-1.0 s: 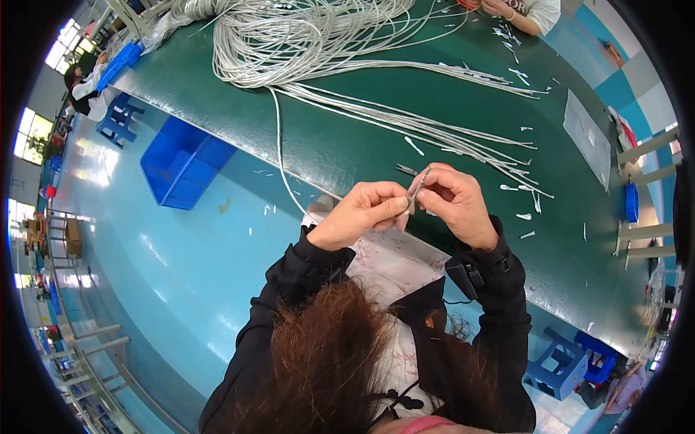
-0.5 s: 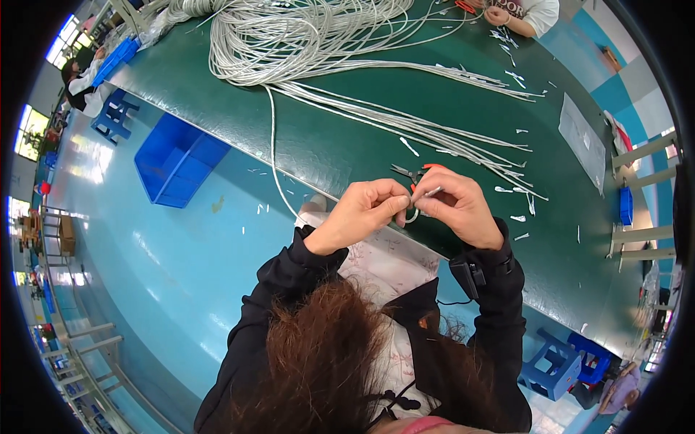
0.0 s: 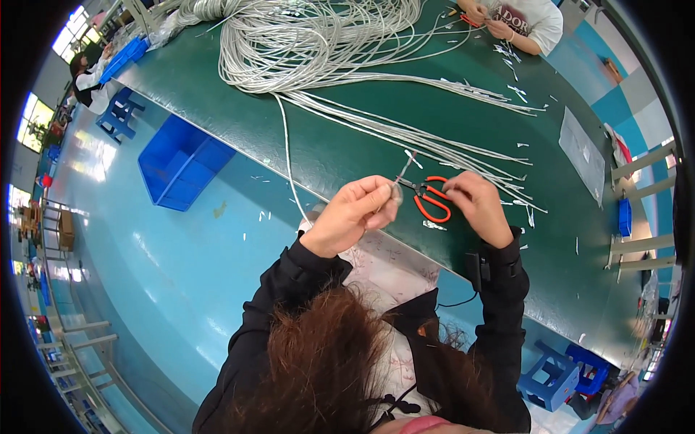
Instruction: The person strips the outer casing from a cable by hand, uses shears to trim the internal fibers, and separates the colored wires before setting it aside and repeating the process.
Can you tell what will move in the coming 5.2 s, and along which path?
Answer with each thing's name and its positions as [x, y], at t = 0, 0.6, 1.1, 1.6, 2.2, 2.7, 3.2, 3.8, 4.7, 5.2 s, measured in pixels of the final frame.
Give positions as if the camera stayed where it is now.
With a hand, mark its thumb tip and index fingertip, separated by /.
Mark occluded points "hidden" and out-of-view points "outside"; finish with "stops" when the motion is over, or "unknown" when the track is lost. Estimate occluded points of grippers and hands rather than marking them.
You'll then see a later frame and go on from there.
silver-white cable: [291, 182] [285, 179] [290, 180] [293, 180] [293, 181] [289, 180] [293, 180] [287, 174] [320, 152] [392, 138]
small white strip of cable wrapping: [445, 186] [458, 171] stops
left hand: [388, 192]/[398, 197] [385, 195]/[381, 189] [373, 195]/[382, 193] [375, 195]/[378, 198] [368, 196]/[372, 195] [368, 201]/[372, 200] [368, 201]/[367, 202] [346, 152]/[348, 152] [361, 176]/[363, 168] [304, 14]/outside
right hand: [446, 201]/[441, 193] [400, 187]/[387, 186] [389, 204]/[379, 218] [392, 199]/[384, 214] [383, 206]/[381, 195] [383, 207]/[379, 205] [384, 203]/[376, 215] [375, 217]/[366, 217] [517, 172]/[504, 175] [483, 183]/[476, 191]

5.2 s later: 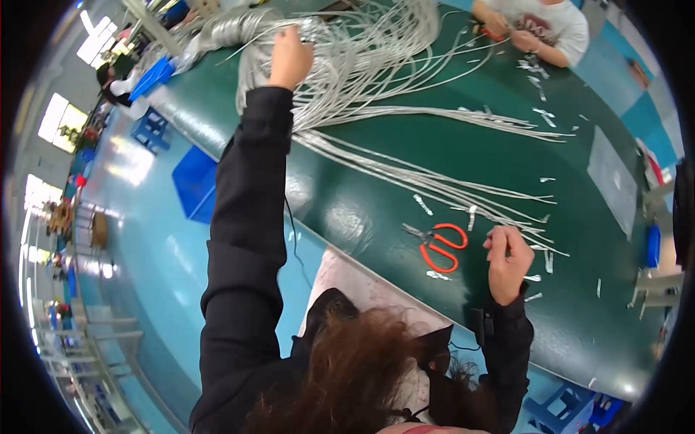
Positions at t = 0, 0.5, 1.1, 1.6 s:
left hand: [309, 51]/[298, 37] [316, 170]/[318, 165] [311, 157]/[313, 149] [305, 166]/[308, 162]
right hand: [495, 231]/[488, 240] [472, 234]/[471, 238] stops

